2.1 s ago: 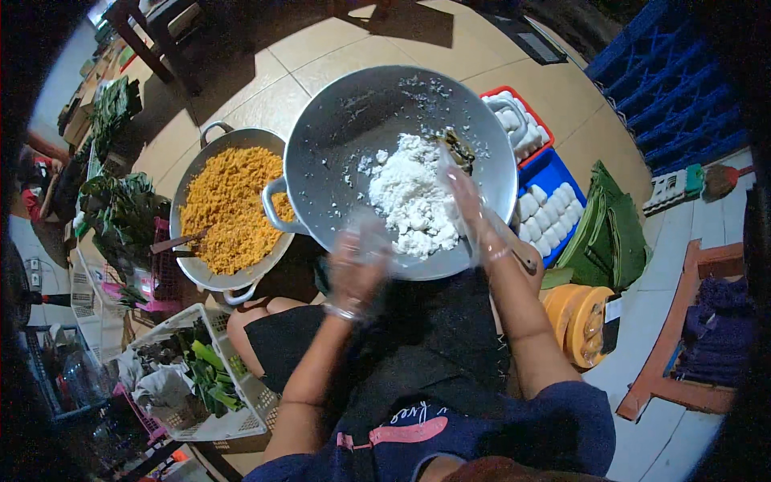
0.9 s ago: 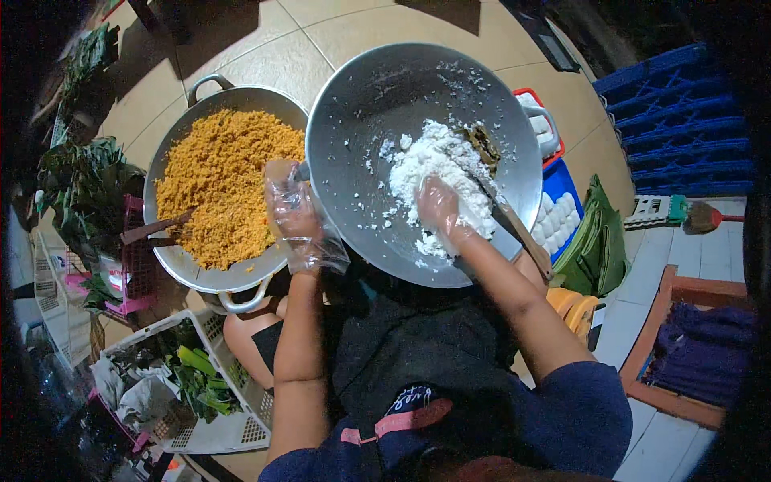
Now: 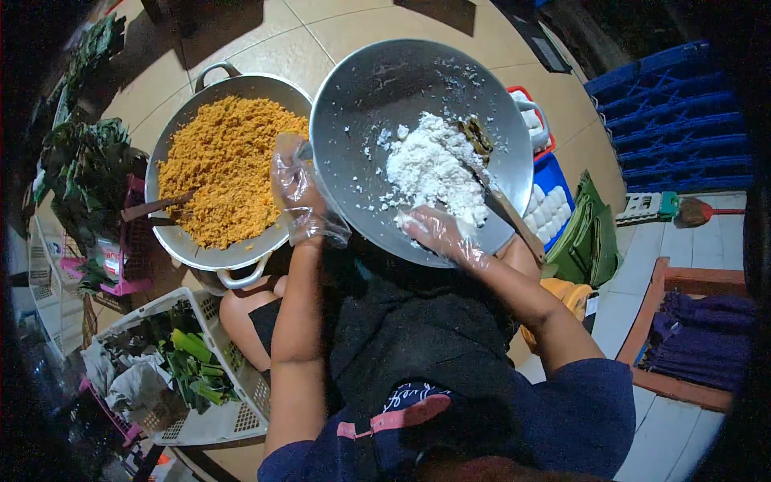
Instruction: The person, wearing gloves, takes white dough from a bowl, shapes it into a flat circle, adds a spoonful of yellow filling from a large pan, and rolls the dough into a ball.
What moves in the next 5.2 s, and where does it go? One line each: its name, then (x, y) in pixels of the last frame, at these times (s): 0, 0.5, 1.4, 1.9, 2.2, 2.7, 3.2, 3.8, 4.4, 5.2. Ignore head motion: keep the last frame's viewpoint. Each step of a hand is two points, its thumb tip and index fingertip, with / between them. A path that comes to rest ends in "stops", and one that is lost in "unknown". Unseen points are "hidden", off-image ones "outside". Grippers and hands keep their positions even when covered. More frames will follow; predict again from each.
portion of white dough: (412, 225) (446, 204) (424, 192) (405, 180) (416, 178) (256, 337) (299, 412) (442, 194) (421, 184) (415, 209)
left hand: (301, 162)/(298, 146) (416, 190)/(392, 164) (404, 170)/(420, 167) (380, 162)/(406, 157) (393, 164)/(421, 156) (220, 337)/(239, 322) (256, 424)/(277, 407) (423, 170)/(463, 166) (401, 156)/(420, 157) (397, 187)/(425, 185)
right hand: (409, 226)/(409, 214) (448, 167)/(428, 164) (432, 202)/(431, 175) (427, 208)/(439, 182) (476, 192)/(471, 185) (532, 219)/(537, 201) (576, 255)/(581, 227) (436, 182)/(439, 161) (427, 192)/(429, 180) (408, 215)/(410, 196)

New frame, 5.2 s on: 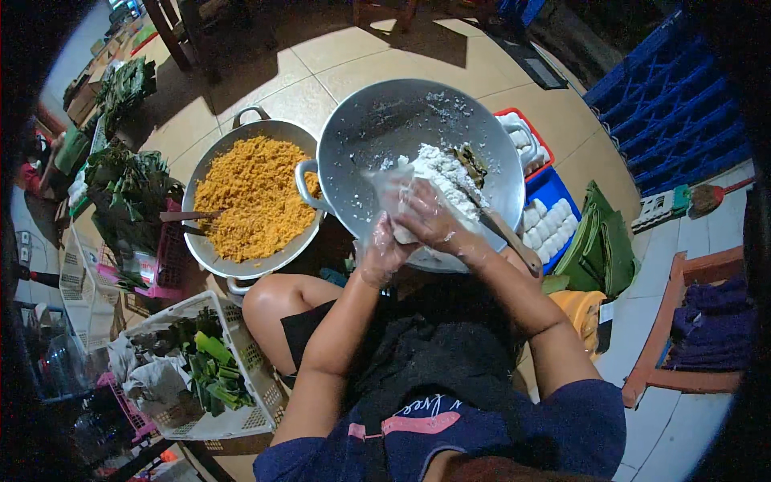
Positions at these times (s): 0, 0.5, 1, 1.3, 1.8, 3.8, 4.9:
portion of white dough: (402, 223) (404, 224) (388, 222) (286, 202) (189, 271) (211, 246) (213, 243)
left hand: (385, 206)/(411, 203) (383, 208)/(404, 200) (386, 203)/(396, 190) (247, 193)/(273, 162) (172, 283)/(167, 260) (188, 252)/(190, 226) (191, 247)/(192, 219)
right hand: (395, 228)/(395, 211) (399, 174)/(389, 174) (386, 206)/(385, 194) (400, 141)/(385, 130) (288, 219)/(286, 215) (239, 216)/(238, 204) (237, 194)/(237, 183)

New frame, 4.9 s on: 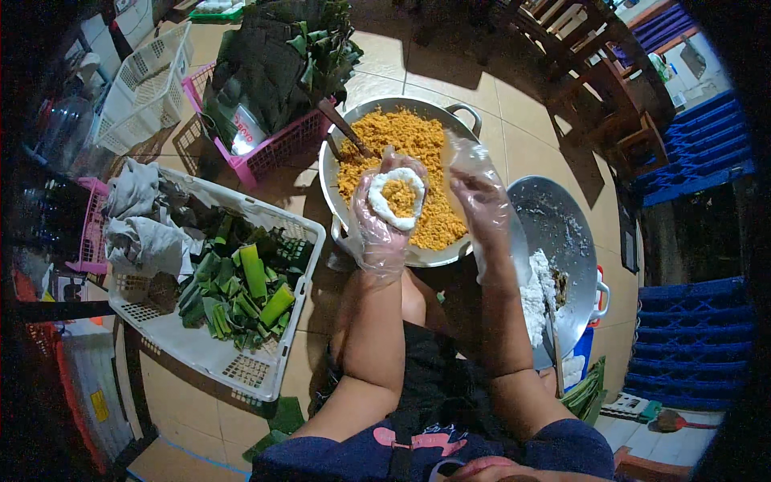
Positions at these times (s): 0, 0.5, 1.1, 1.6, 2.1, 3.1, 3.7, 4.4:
portion of white dough: (396, 198) (394, 198) (394, 199) (401, 201) (424, 206) (516, 263) (518, 297) (526, 303)
portion of yellow filling: (399, 198) (398, 197) (398, 200) (405, 200) (426, 206) (516, 265) hidden hidden
left hand: (368, 177)/(394, 155) (361, 174)/(392, 155) (371, 175)/(395, 160) (374, 173)/(397, 159) (392, 180)/(420, 165) (505, 238)/(529, 234) (514, 274)/(518, 282) (522, 276)/(530, 285)
right hand: (452, 180)/(453, 169) (432, 175)/(429, 169) (418, 201)/(416, 188) (454, 195)/(459, 174) (468, 196)/(464, 187) (512, 297)/(528, 277) (519, 307)/(524, 302) (548, 316)/(561, 303)

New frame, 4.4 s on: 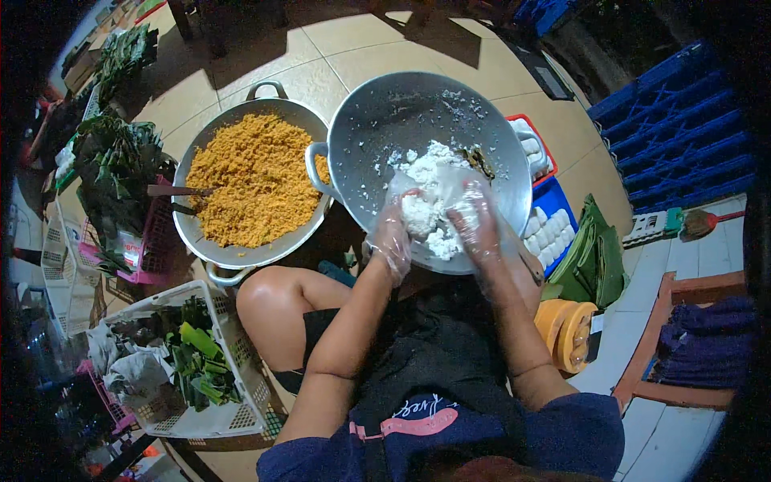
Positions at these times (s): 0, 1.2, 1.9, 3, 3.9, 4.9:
portion of white dough: (419, 213) (400, 216) (393, 215) (406, 221) stops
left hand: (395, 192)/(418, 191) (374, 189)/(413, 189) (368, 190)/(400, 184) (388, 189)/(414, 193) (387, 194)/(415, 192) (382, 196)/(416, 187)
right hand: (450, 212)/(462, 187) (409, 235)/(412, 190) (419, 210)/(406, 187) (409, 246)/(402, 200) (416, 249)/(421, 192) (410, 232)/(414, 194)

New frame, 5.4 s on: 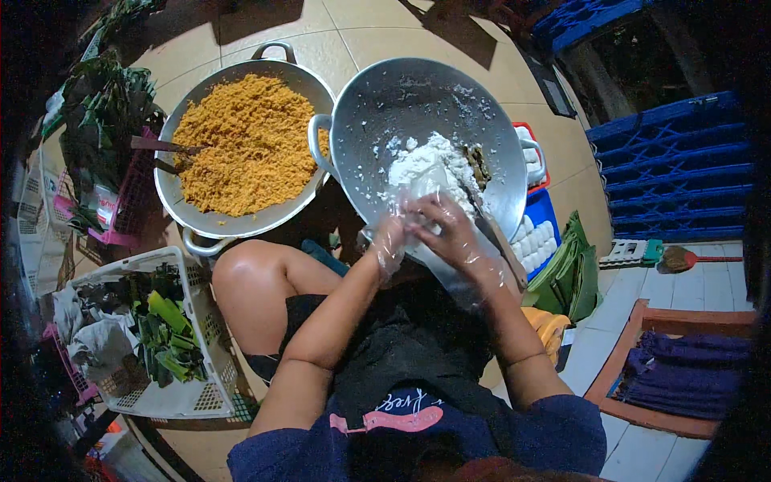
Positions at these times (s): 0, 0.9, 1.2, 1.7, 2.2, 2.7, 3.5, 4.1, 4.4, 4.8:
portion of white dough: (413, 219) (409, 216) (416, 223) (407, 215) (409, 204) (411, 222) (419, 220) (417, 213) (408, 211) (424, 217)
left hand: (411, 204)/(421, 198) (393, 188)/(422, 183) (399, 191)/(421, 190) (380, 181)/(417, 181) (392, 179)/(422, 184) (401, 185)/(424, 189) (404, 189)/(431, 205) (406, 183)/(430, 188) (392, 184)/(419, 182) (393, 190)/(424, 193)
right hand: (418, 229)/(416, 209) (415, 232)/(430, 181) (412, 245)/(419, 200) (434, 230)/(431, 183) (414, 229)/(429, 184) (410, 243)/(416, 193) (418, 227)/(420, 206) (415, 225)/(436, 187) (417, 233)/(437, 185) (414, 241)/(426, 203)

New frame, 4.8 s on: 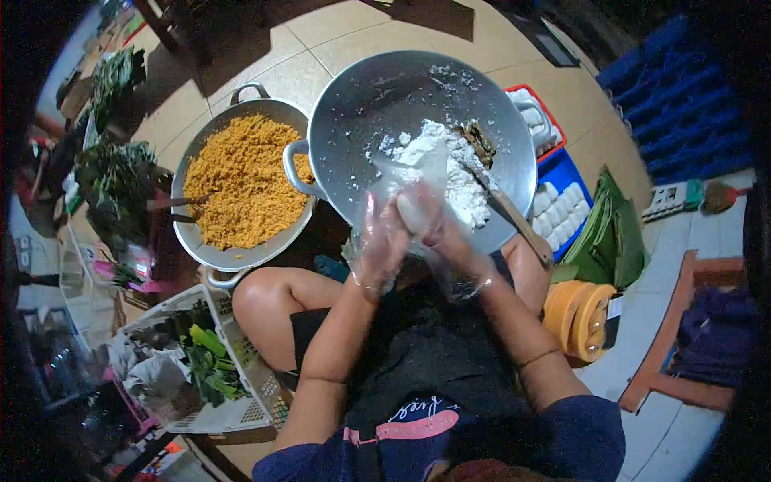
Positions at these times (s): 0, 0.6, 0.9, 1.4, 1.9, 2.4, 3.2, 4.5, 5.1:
portion of white dough: (413, 211) (524, 206) (550, 173) hidden hidden hidden hidden hidden hidden
portion of white dough: hidden hidden hidden hidden hidden hidden (408, 219) (410, 192) (404, 190)
left hand: (374, 192)/(411, 187) (426, 188)/(440, 186) (413, 190)/(422, 187) (291, 189)/(294, 178) (276, 159)/(274, 153) (299, 156)/(306, 151) (282, 168)/(294, 162) (383, 174)/(403, 165) (398, 177)/(397, 166)
right hand: (407, 239)/(411, 196) (534, 210)/(522, 195) (548, 172)/(551, 166) (593, 178)/(597, 170) (441, 168)/(451, 164) (415, 178)/(428, 172) (407, 226)/(417, 211) (400, 183)/(413, 159) (403, 198)/(400, 179)

